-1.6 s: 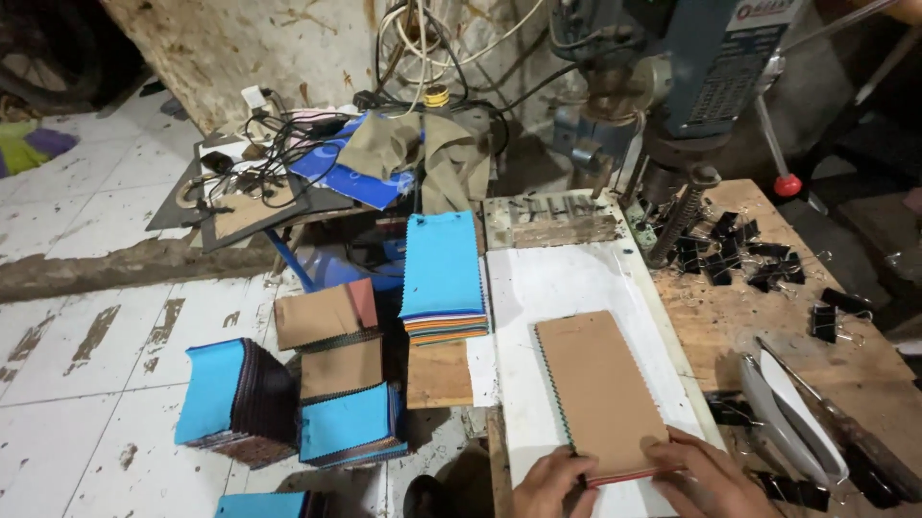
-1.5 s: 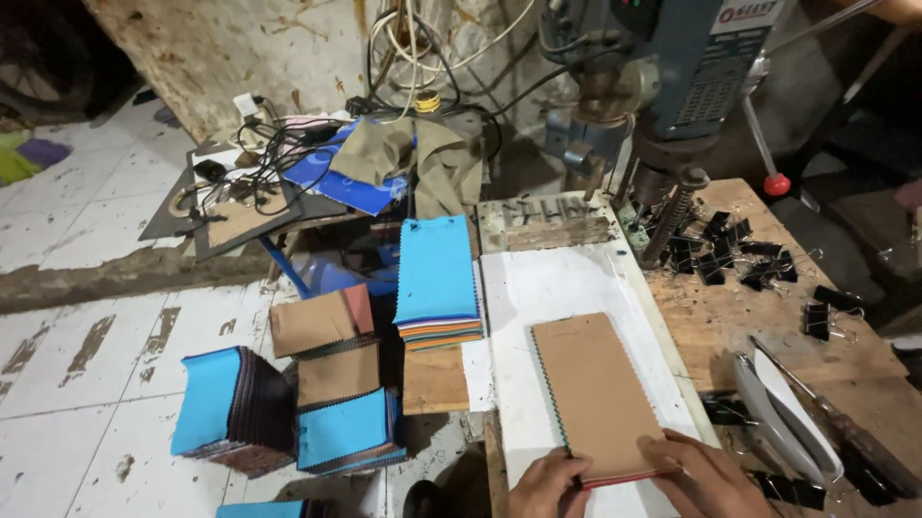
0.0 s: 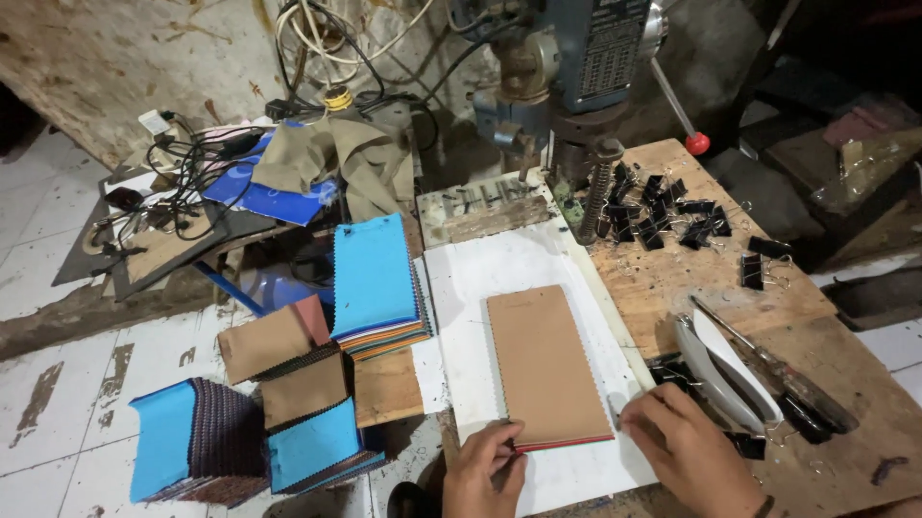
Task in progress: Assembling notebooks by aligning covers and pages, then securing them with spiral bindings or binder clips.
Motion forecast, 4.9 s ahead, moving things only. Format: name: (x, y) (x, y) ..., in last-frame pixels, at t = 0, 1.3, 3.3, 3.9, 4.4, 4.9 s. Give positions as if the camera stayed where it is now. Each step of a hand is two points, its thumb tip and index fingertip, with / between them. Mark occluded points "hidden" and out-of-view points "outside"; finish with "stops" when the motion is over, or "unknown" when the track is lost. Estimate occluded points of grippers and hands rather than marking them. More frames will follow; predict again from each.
tan-topped fabric swatch stack: (546, 367) (555, 368) (561, 329) stops
blue-topped fabric swatch stack: (316, 446) (316, 446) (316, 446) (325, 432) (290, 413) (244, 447)
left hand: (523, 458)/(520, 425) (522, 460)/(520, 429) (279, 451)/(275, 449) (290, 446)/(281, 452) (284, 412)/(273, 404) (239, 425)/(215, 375)

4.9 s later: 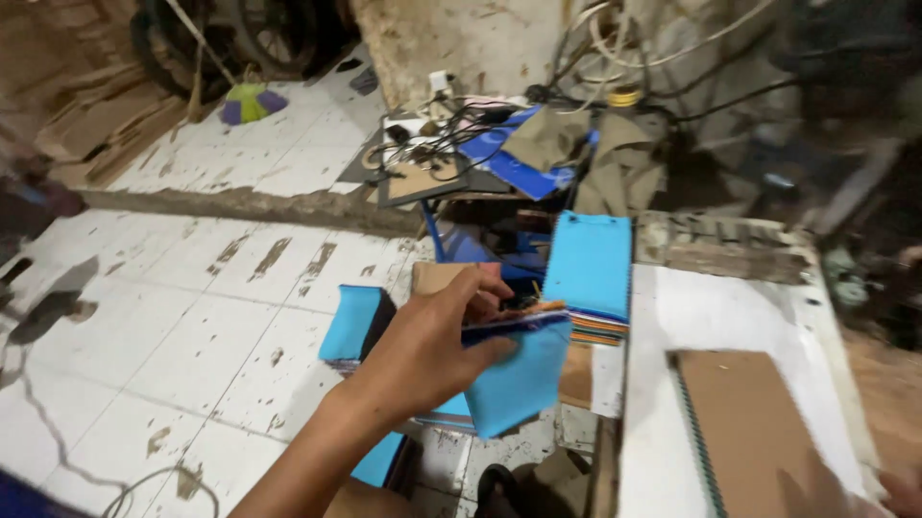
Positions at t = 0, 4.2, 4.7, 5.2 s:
blue-topped fabric swatch stack: (516, 368) (786, 461) (789, 461) (779, 459)
right hand: (885, 488)/(878, 439) (749, 366)/(757, 343) (747, 367)/(748, 356) (749, 361)/(751, 365)

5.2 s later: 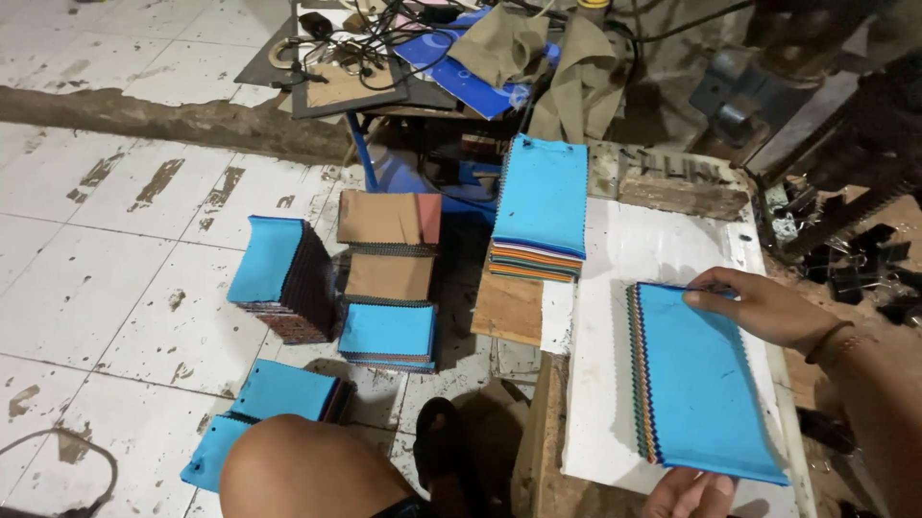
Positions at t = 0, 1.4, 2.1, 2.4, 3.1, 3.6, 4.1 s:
left hand: (717, 465)/(706, 463) (640, 393)/(630, 370) (672, 469)/(688, 415) (678, 467)/(676, 414) (673, 316)/(632, 279) (658, 314)/(624, 275) (671, 435)/(674, 408)
right hand: (689, 294)/(686, 297) (821, 432)/(773, 376) (750, 472)/(731, 426) (746, 477)/(730, 423) (723, 322)/(722, 315) (738, 323)/(731, 318) (758, 429)/(744, 397)

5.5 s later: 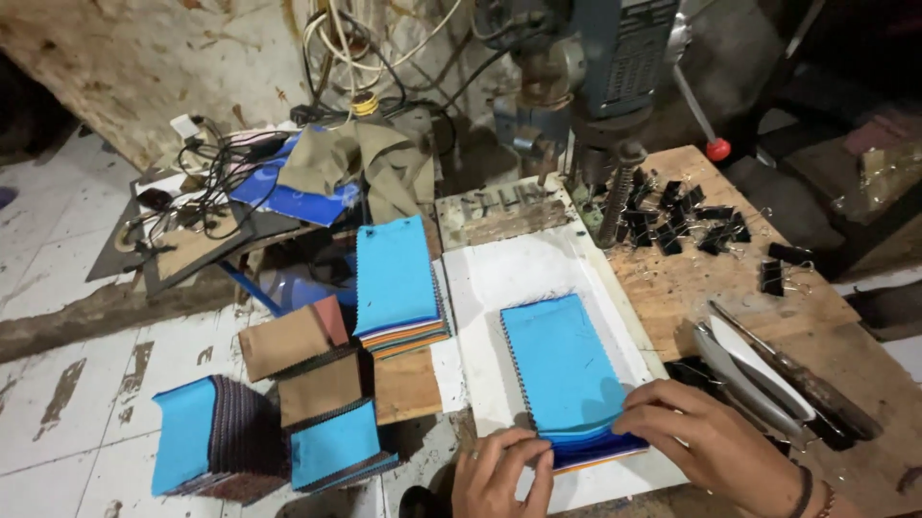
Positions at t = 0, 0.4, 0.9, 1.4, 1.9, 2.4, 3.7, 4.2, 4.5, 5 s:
left hand: (549, 450)/(550, 446) (557, 459)/(554, 450) (555, 451)/(553, 456) (551, 452)/(554, 453) (554, 454)/(553, 451) (554, 455)/(554, 457) (552, 498)/(558, 481) (552, 494)/(557, 464) (549, 499)/(555, 484) (548, 496)/(551, 474)
right hand: (634, 444)/(614, 430) (640, 445)/(625, 423) (646, 435)/(636, 426) (641, 443)/(630, 425) (645, 446)/(639, 434) (649, 450)/(639, 436) (606, 451)/(595, 433) (606, 468)/(592, 438) (604, 462)/(593, 438) (603, 454)/(592, 433)

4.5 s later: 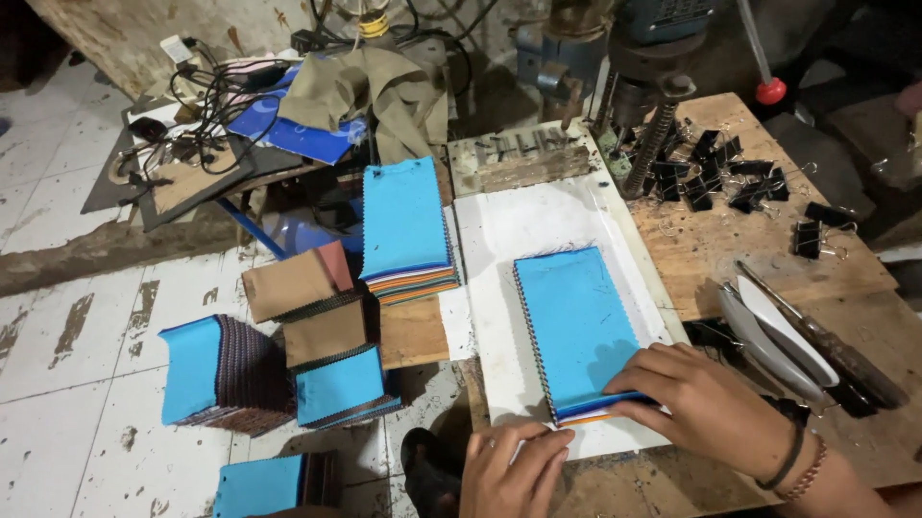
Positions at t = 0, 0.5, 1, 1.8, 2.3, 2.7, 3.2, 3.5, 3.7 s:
left hand: (559, 449)/(567, 435) (558, 446)/(563, 425) (565, 449)/(576, 418) (569, 447)/(574, 415) (561, 428)/(563, 410) (548, 430)/(535, 391) (545, 421)/(538, 414) (534, 397)/(564, 413) (559, 392)/(555, 434)
right hand: (616, 416)/(606, 392) (615, 408)/(604, 387) (614, 407)/(606, 387) (614, 392)/(601, 370) (590, 438)/(577, 381) (599, 410)/(587, 376) (600, 399)/(591, 370) (599, 397)/(589, 369) (587, 426)/(569, 392)

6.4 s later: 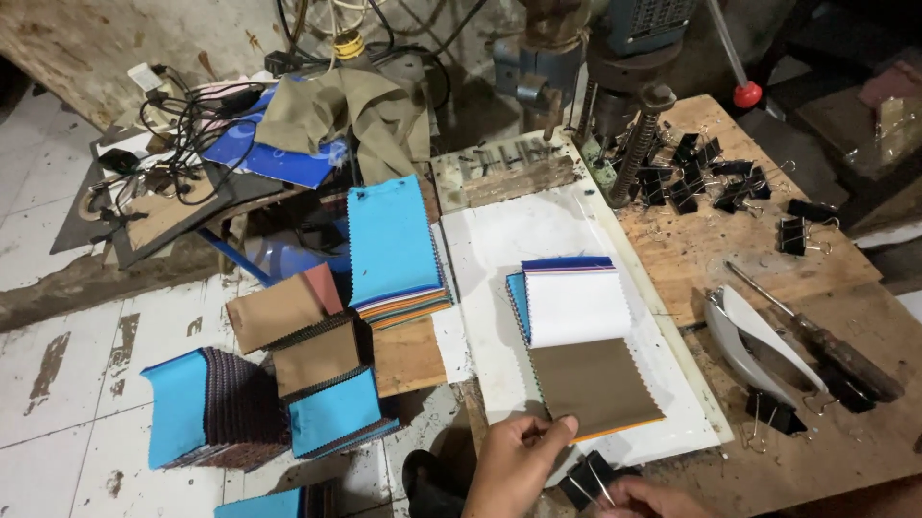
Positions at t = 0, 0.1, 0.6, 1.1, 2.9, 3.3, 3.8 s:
black binder clip: hidden (586, 470) (577, 467) (607, 431) (600, 458) (585, 450) (612, 431)

